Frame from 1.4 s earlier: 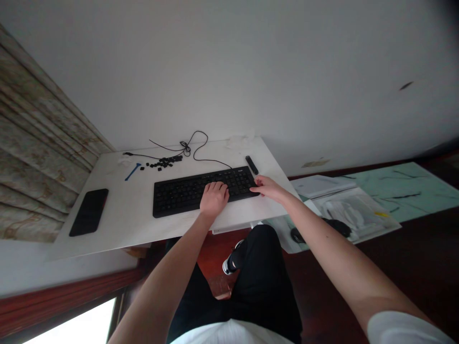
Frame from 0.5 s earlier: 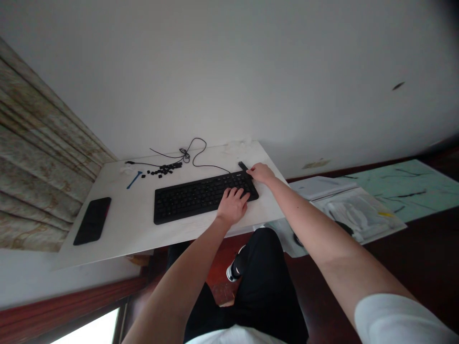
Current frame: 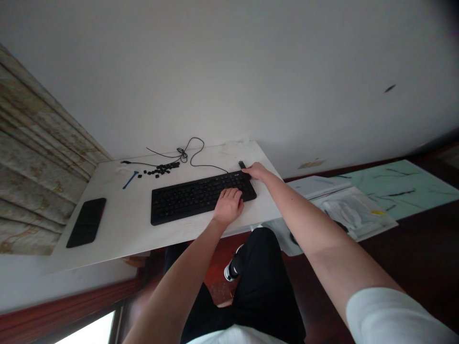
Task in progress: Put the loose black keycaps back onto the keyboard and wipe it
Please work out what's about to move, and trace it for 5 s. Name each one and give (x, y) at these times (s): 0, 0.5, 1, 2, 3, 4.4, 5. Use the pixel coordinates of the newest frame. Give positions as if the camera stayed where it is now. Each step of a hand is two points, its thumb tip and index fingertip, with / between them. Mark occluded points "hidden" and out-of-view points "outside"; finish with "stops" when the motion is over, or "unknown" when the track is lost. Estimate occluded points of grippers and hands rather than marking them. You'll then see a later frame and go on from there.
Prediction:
slim black prying tool: (244, 168) (246, 172) (251, 177) (272, 181) (260, 177) (266, 178) (253, 174)
left hand: (241, 201)/(242, 197) (239, 201)/(239, 202) (240, 203)/(240, 205) (243, 207)/(245, 202) (250, 201)/(246, 194) stops
right hand: (239, 171)/(246, 171) (243, 175)/(249, 175) (248, 183)/(253, 184) (257, 188)/(261, 185) (252, 189)/(250, 186) (252, 187)/(254, 185) (247, 187)/(247, 184)

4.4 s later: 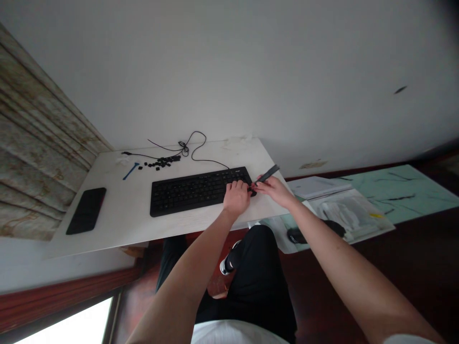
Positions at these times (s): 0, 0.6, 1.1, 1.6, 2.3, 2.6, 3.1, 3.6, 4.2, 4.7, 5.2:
slim black prying tool: (268, 174) (255, 170) (269, 178) (273, 169) (262, 172) (262, 172) (262, 172) (262, 172) (262, 173) (262, 174) (257, 169)
left hand: (251, 193)/(247, 190) (250, 193)/(246, 188) (251, 192)/(247, 189) (249, 192)/(245, 186) (250, 194)/(248, 191) (248, 195)/(246, 190) (243, 196)/(242, 192) (243, 196)/(242, 192) (242, 195)/(242, 192) (247, 199)/(250, 192) (212, 184)/(213, 177)
right hand: (253, 183)/(255, 181) (248, 183)/(248, 179) (254, 184)/(254, 182) (263, 177)/(266, 179) (248, 192)/(245, 194) (252, 189)/(251, 191) (248, 190)/(248, 191) (245, 191)/(250, 186) (248, 179)/(253, 178) (262, 183)/(263, 178) (265, 176)/(264, 172)

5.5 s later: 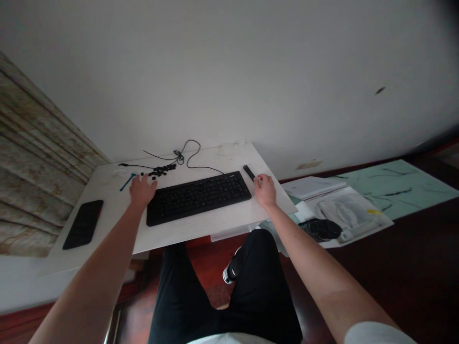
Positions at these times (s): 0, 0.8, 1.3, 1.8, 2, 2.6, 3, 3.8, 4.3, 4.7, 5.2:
black keycap: hidden hidden hidden (156, 178) (166, 182) (188, 200) (193, 206) (205, 195) (196, 200) stops
left hand: (155, 182)/(148, 176) (167, 176)/(166, 170) (154, 181)/(159, 175) (153, 178)/(151, 173) (164, 185)/(158, 179) (184, 201)/(179, 194) (190, 208)/(186, 200) (173, 210)/(174, 204) stops
right hand: (256, 179)/(257, 177) (255, 178)/(256, 178) (254, 178)/(256, 178) (254, 179)/(257, 178) (255, 179)/(257, 178) (237, 190)/(237, 189) (193, 211)/(189, 204) (203, 196)/(204, 198) (195, 203)/(195, 204) (194, 202)/(193, 204) (194, 204)/(195, 198)

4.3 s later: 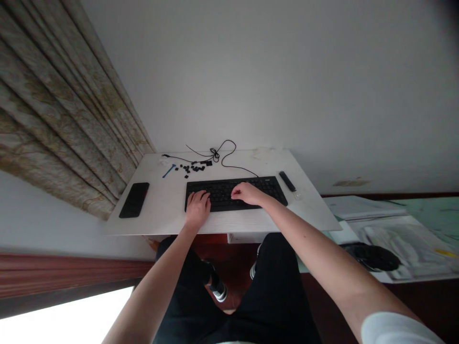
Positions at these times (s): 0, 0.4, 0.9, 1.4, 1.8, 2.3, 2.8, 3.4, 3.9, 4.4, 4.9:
black keycap: hidden hidden hidden hidden hidden hidden hidden hidden hidden (197, 173) (213, 179)
left hand: (208, 201)/(211, 195) (207, 200)/(210, 195) (208, 200)/(211, 195) (210, 200)/(211, 194) (209, 200)/(211, 194) (204, 193)/(206, 188) (203, 176)/(202, 168) (195, 173)/(197, 172) (192, 173)/(195, 172) (195, 176)/(201, 173) (213, 182)/(211, 178)
right hand: (232, 199)/(231, 200) (230, 198)/(229, 200) (230, 200)/(231, 195) (230, 200)/(232, 196) (251, 171)/(254, 177) (265, 187)/(266, 187) stops

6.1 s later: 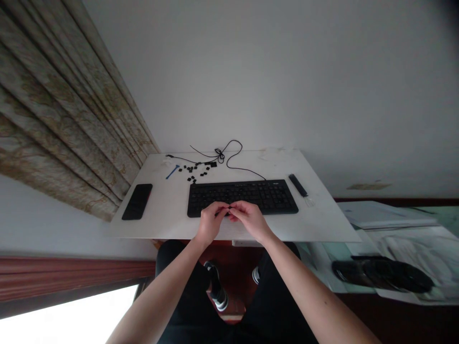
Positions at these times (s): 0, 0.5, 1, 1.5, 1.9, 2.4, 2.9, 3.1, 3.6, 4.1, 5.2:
black keycap: (229, 205) (234, 205) (238, 200) (250, 183) (249, 184) (249, 185) hidden hidden hidden hidden hidden
black keycap: hidden hidden hidden hidden hidden hidden hidden hidden hidden (216, 178) (247, 198)
left hand: (227, 209)/(229, 208) (232, 207)/(234, 206) (227, 212)/(233, 202) (201, 200)/(202, 195) (201, 200)/(203, 196) (203, 200)/(204, 196) (194, 187)/(195, 184) (196, 182)/(193, 182) (196, 182)/(195, 179) (214, 181)/(212, 176) (248, 203)/(248, 199)
right hand: (229, 209)/(229, 209) (233, 207)/(234, 208) (237, 200)/(237, 202) (249, 185)/(249, 186) (248, 187)/(248, 184) (248, 187)/(248, 184) (251, 175)/(251, 178) (260, 178)/(258, 181) (251, 196)/(249, 198) (251, 197)/(249, 198) (250, 201)/(246, 199)

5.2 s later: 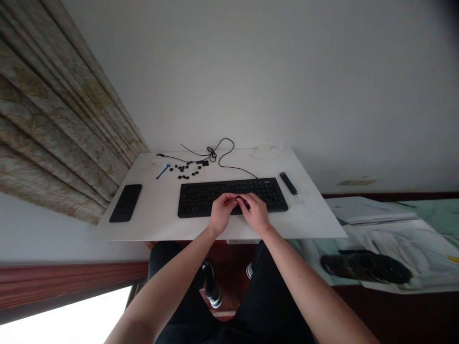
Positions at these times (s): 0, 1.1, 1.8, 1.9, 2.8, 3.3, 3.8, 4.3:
black keycap: (237, 198) (224, 179) (218, 185) stops
left hand: (237, 203)/(238, 198) (186, 199)/(187, 193) stops
right hand: (240, 200)/(236, 198) (223, 181)/(223, 180) (217, 187)/(218, 186) stops

